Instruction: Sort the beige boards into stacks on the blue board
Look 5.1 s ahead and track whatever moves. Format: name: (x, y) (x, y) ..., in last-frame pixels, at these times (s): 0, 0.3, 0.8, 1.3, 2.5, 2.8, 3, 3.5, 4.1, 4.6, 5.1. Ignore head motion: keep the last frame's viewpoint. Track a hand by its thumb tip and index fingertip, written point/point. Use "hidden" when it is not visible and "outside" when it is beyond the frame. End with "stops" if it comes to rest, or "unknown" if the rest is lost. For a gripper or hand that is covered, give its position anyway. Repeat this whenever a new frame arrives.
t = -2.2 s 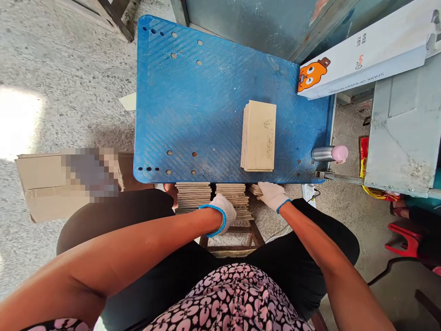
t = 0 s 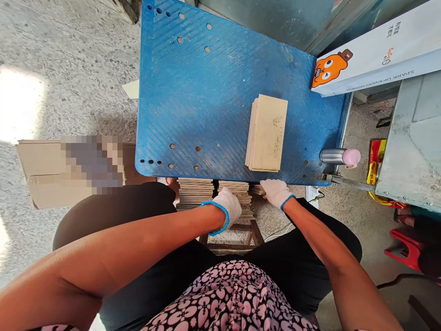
bundle of beige boards: (258, 188) (259, 188) (269, 188) (272, 186) (270, 188) stops
left hand: (226, 219)/(231, 211) (224, 220)/(231, 213) (225, 214)/(231, 208) (244, 228)/(251, 207) (261, 201)/(260, 188) (263, 202)/(261, 189) (264, 201)/(261, 186) (267, 202)/(262, 185) (264, 196)/(257, 187) (252, 184)/(249, 180) (261, 162)/(259, 147)
right hand: (265, 196)/(263, 188) (265, 195)/(263, 187) (281, 184)/(282, 172) (296, 192)/(294, 187) (283, 190)/(276, 183) (283, 191)/(275, 183) (282, 192)/(275, 184) (281, 193)/(275, 187) (284, 192)/(279, 189) unknown

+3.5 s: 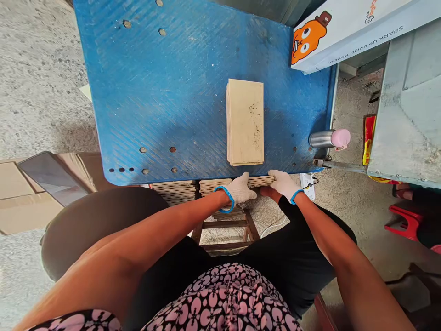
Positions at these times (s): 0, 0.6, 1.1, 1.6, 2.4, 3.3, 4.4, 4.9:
bundle of beige boards: (246, 121) (246, 121) (246, 121) (247, 124) (252, 137) (254, 137) (246, 119) (236, 148)
left hand: (255, 197)/(249, 179) (252, 192)/(244, 182) (235, 181)/(232, 177) (243, 156)/(240, 139) (246, 171)/(243, 158) (255, 164)/(244, 158) (236, 120)/(246, 111) (238, 159)/(239, 143)

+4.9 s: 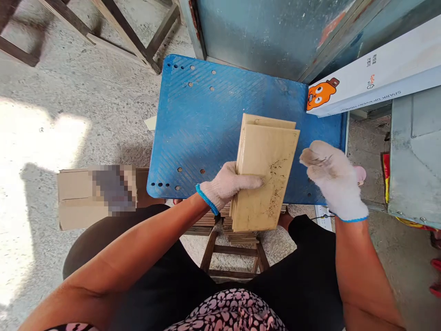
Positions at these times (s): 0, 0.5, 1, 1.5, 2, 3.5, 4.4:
bundle of beige boards: (264, 177) (269, 235) (293, 279) (287, 244) (267, 223) (271, 212) (271, 212)
left hand: (265, 186)/(264, 172) (268, 264)/(271, 245) (262, 289)/(282, 253) (227, 252)/(238, 242) (222, 251)/(231, 245) (257, 187)/(254, 173) (270, 189)/(265, 178)

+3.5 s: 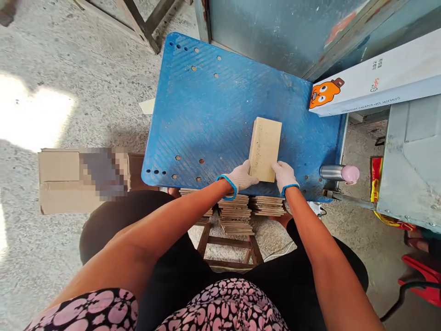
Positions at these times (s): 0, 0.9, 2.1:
thin bundle of beige boards: (265, 150) (269, 150) (282, 259)
left hand: (257, 181)/(254, 167) (269, 183)/(264, 173) (278, 273)/(285, 267)

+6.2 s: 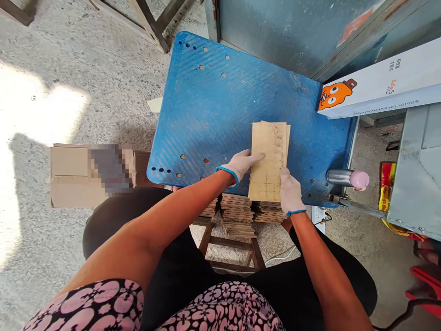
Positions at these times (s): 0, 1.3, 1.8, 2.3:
thin bundle of beige boards: (268, 162) (289, 265) (288, 248) (261, 230)
right hand: (282, 167)/(275, 181) (295, 283)/(300, 274) (303, 268)/(303, 256) (269, 234)/(268, 234)

